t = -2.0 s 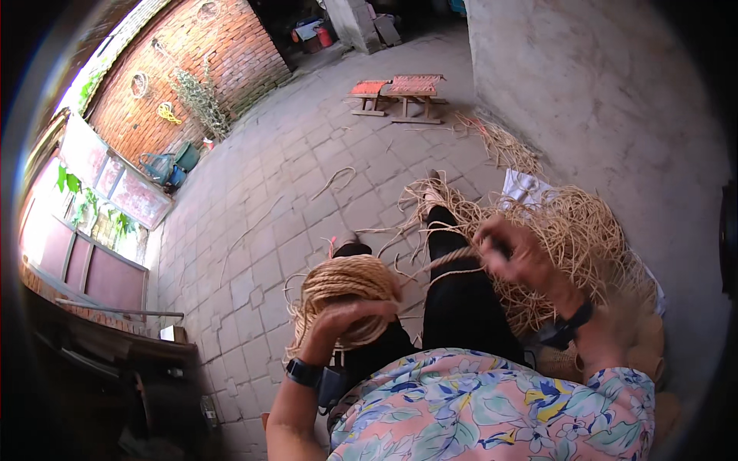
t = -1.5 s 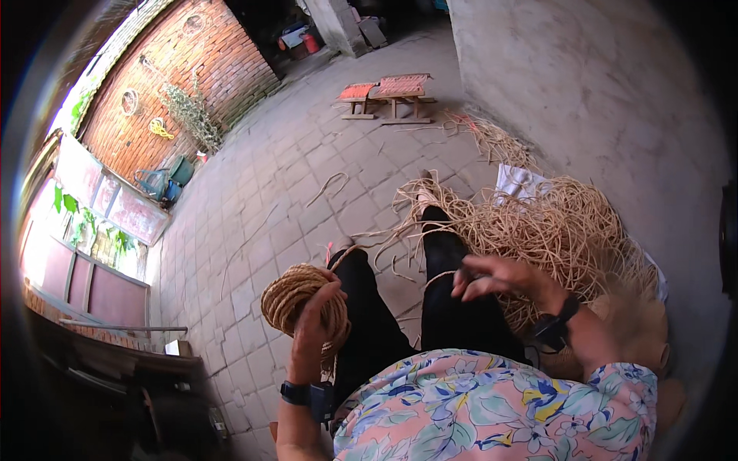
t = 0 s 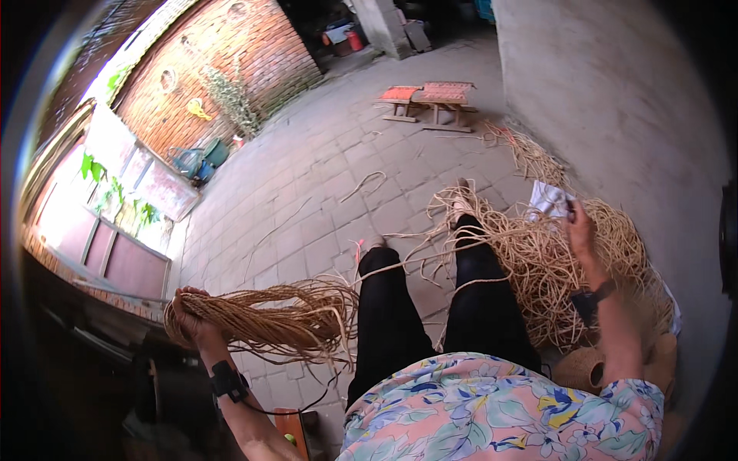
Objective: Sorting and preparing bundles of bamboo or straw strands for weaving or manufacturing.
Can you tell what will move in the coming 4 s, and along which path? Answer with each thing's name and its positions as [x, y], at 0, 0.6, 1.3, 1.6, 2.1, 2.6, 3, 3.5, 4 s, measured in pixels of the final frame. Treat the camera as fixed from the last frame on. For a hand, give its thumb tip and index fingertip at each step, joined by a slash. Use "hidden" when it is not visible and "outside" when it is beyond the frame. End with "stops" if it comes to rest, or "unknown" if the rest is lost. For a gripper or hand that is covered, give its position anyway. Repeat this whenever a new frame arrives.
looped bundle of straw rope: [254, 318] [231, 322] [275, 287] [300, 289] [352, 296] [270, 312] [289, 312] [289, 309] [223, 265]
dark metal scissors: [571, 211] [638, 202] [528, 216] [383, 283] [500, 180] [615, 249] [431, 243] [449, 235] [466, 269]
left hand: [177, 292]/[180, 293] [172, 281]/[181, 281] [267, 241]/[263, 240] [310, 244]/[300, 235] [384, 325]/[398, 298] [205, 306]/[208, 288] [249, 336]/[252, 307] [290, 349]/[296, 306] [130, 219]/[130, 211]
right hand: [564, 215]/[568, 203] [637, 217]/[642, 200] [518, 226]/[521, 207] [383, 310]/[380, 288] [490, 201]/[491, 185] [612, 260]/[618, 253] [445, 262]/[438, 233] [447, 256]/[439, 240] [468, 279]/[461, 261]

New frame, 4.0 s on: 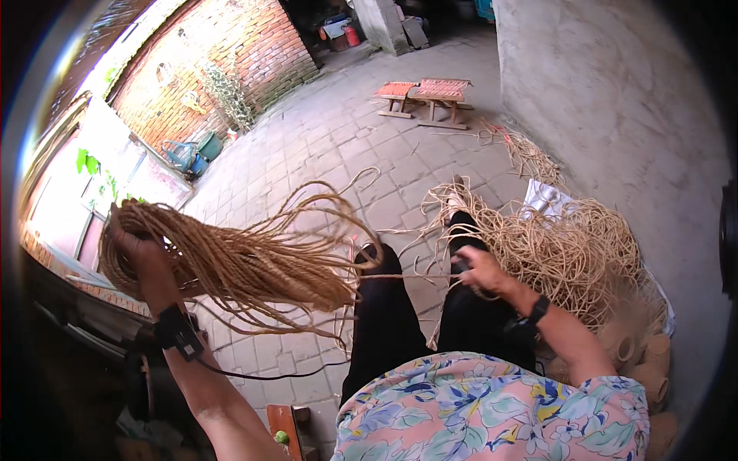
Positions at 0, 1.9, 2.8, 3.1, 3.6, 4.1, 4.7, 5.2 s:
looped bundle of straw rope: [219, 259] [329, 275] [350, 296] [349, 301] [356, 301] [246, 232] [206, 271] [288, 283]
dark metal scissors: [461, 266] [421, 286] [426, 271] [412, 273] [452, 207] [462, 248] [621, 230] [529, 223]
left hand: [126, 211]/[126, 204] [348, 257]/[344, 243] [399, 292]/[391, 278] [396, 290]/[389, 275] [400, 341]/[405, 326] [132, 205]/[163, 155] [194, 261]/[180, 226] [267, 239]/[261, 236]
right hand: [464, 277]/[456, 259] [435, 293]/[422, 301] [425, 300]/[418, 278] [412, 303]/[409, 280] [447, 233]/[446, 213] [459, 260]/[458, 242] [624, 246]/[628, 233] [521, 236]/[524, 217]

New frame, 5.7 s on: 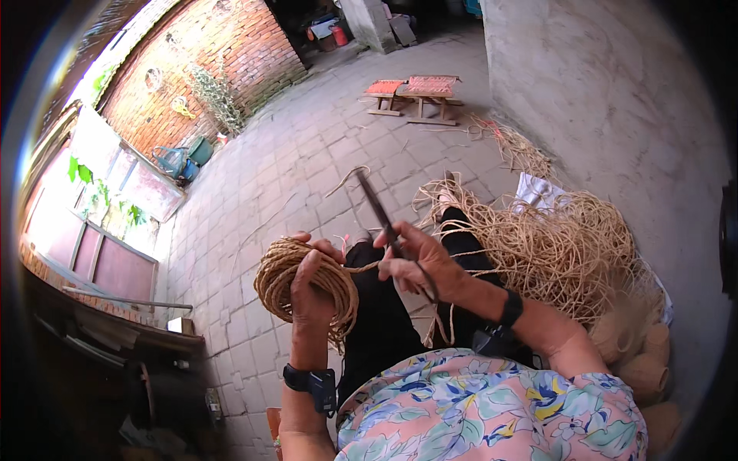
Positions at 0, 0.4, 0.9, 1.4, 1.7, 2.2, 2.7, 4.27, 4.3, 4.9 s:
looped bundle of straw rope: [302, 286] [351, 293] [266, 300] [272, 300] [260, 300] [219, 275] [247, 292] [365, 298] [366, 298] [269, 295]
dark metal scissors: [390, 234] [463, 177] [585, 226] [379, 249] [427, 226] [484, 245] [610, 189] [435, 272] [435, 274] [577, 231]
left hand: [313, 255]/[303, 237] [390, 326]/[396, 296] [233, 307]/[233, 285] [265, 350]/[267, 315] [260, 352]/[258, 318] [117, 237]/[126, 231] [251, 253]/[247, 247] [402, 297]/[390, 279] [408, 300]/[396, 280] [200, 251]/[204, 248]
right hand: [386, 269]/[380, 249] [457, 193]/[456, 176] [587, 234]/[592, 221] [392, 268]/[384, 240] [429, 253]/[420, 239] [477, 253]/[477, 247] [604, 190]/[606, 187] [435, 292]/[432, 265] [432, 293]/[427, 268] [570, 234]/[573, 222]

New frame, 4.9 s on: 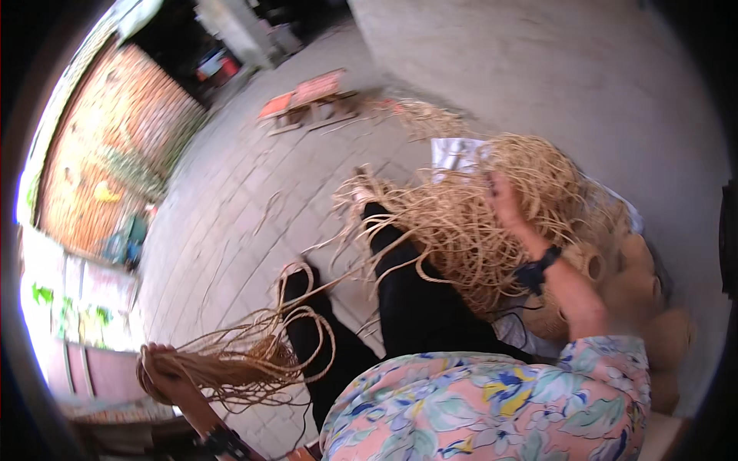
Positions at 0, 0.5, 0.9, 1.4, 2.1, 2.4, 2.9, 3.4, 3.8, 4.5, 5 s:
looped bundle of straw rope: [219, 366] [215, 381] [231, 361] [237, 355] [205, 394] [217, 366] [227, 361] [263, 344] [272, 343] [252, 346] [184, 381]
dark metal scissors: [491, 184] [516, 174] [289, 302] [388, 187] [567, 129] [392, 253] [286, 311] [337, 265] [332, 278] [375, 206] [589, 142]
left hand: [148, 352]/[151, 347] [177, 353]/[177, 352] [214, 334]/[211, 327] [255, 363]/[258, 340] [172, 365]/[174, 363] [167, 344]/[168, 342] [231, 341]/[225, 331] [288, 323]/[283, 316] [300, 316]/[298, 310] [291, 369]/[291, 349] [143, 364]/[142, 359]
right hand: [484, 191]/[484, 177] [520, 187]/[521, 173] [316, 316]/[288, 292] [383, 212]/[371, 193] [566, 138]/[570, 127] [398, 268]/[386, 255] [297, 319]/[293, 330] [338, 291]/[335, 280] [337, 300]/[314, 278] [381, 223]/[370, 204] [592, 159]/[598, 142]

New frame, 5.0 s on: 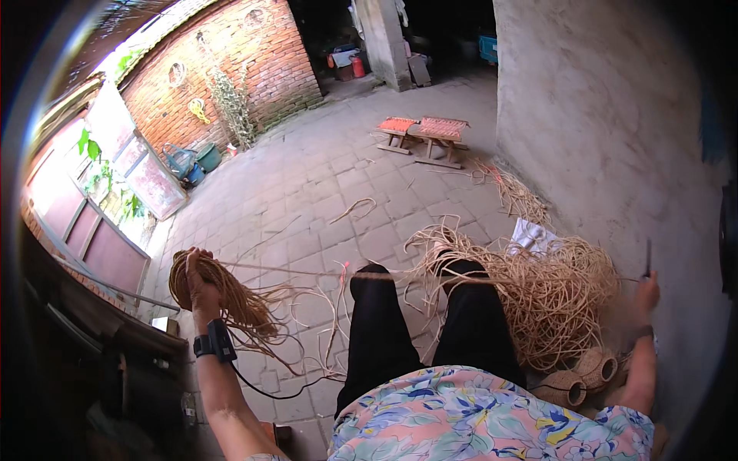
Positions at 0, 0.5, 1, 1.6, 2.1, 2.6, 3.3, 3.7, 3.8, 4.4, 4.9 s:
looped bundle of straw rope: [225, 294] [298, 287] [349, 290] [221, 306] [216, 335] [271, 282] [349, 296] [364, 300] [368, 312] [253, 284] [240, 306]
dark metal scissors: [647, 267] [517, 250] [416, 257] [620, 224] [671, 249] [452, 303] [463, 268] [454, 248] [466, 237] [556, 266] [640, 263]
left hand: [195, 253]/[195, 249] [306, 255]/[300, 248] [383, 289]/[383, 278] [181, 268]/[184, 266] [209, 301]/[207, 293] [282, 250]/[278, 245] [380, 275]/[373, 269] [399, 310]/[398, 297] [392, 347]/[398, 323] [174, 239]/[171, 233] [187, 255]/[194, 254]
right hand: [644, 282]/[654, 270] [509, 263]/[513, 244] [419, 276]/[416, 255] [619, 241]/[627, 224] [669, 258]/[678, 253] [466, 316]/[445, 311] [445, 282]/[449, 263] [442, 269]/[442, 251] [459, 254]/[459, 239] [558, 280]/[560, 268] [643, 278]/[647, 260]

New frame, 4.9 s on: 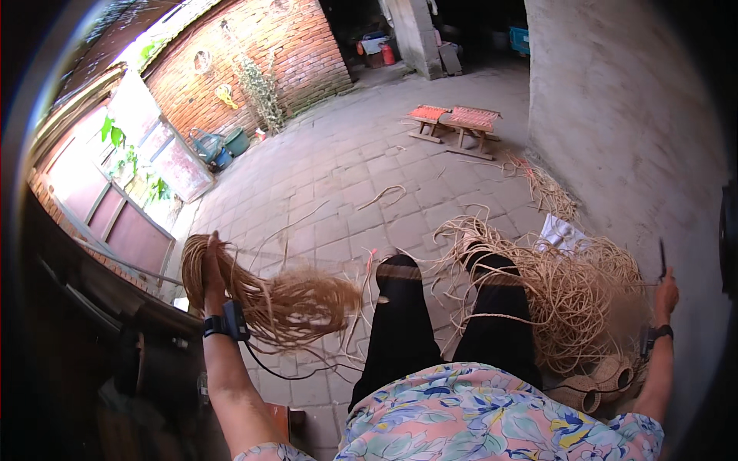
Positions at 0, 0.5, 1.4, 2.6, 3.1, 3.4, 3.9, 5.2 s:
looped bundle of straw rope: [259, 294] [283, 276] [414, 323] [271, 301] [269, 319] [274, 316] [284, 311] [316, 267]
dark metal scissors: [663, 267] [616, 241] [501, 244] [638, 277] hidden hidden hidden [409, 300]
left hand: [207, 243]/[213, 242] [301, 246]/[301, 246] [431, 396]/[459, 354] [263, 266]/[266, 257] [219, 295]/[230, 278] [229, 309]/[237, 288] [247, 284]/[239, 279] [317, 223]/[313, 224]
right hand: [665, 283]/[670, 265] [611, 249]/[616, 232] [493, 256]/[493, 246] [629, 278]/[636, 265] unknown

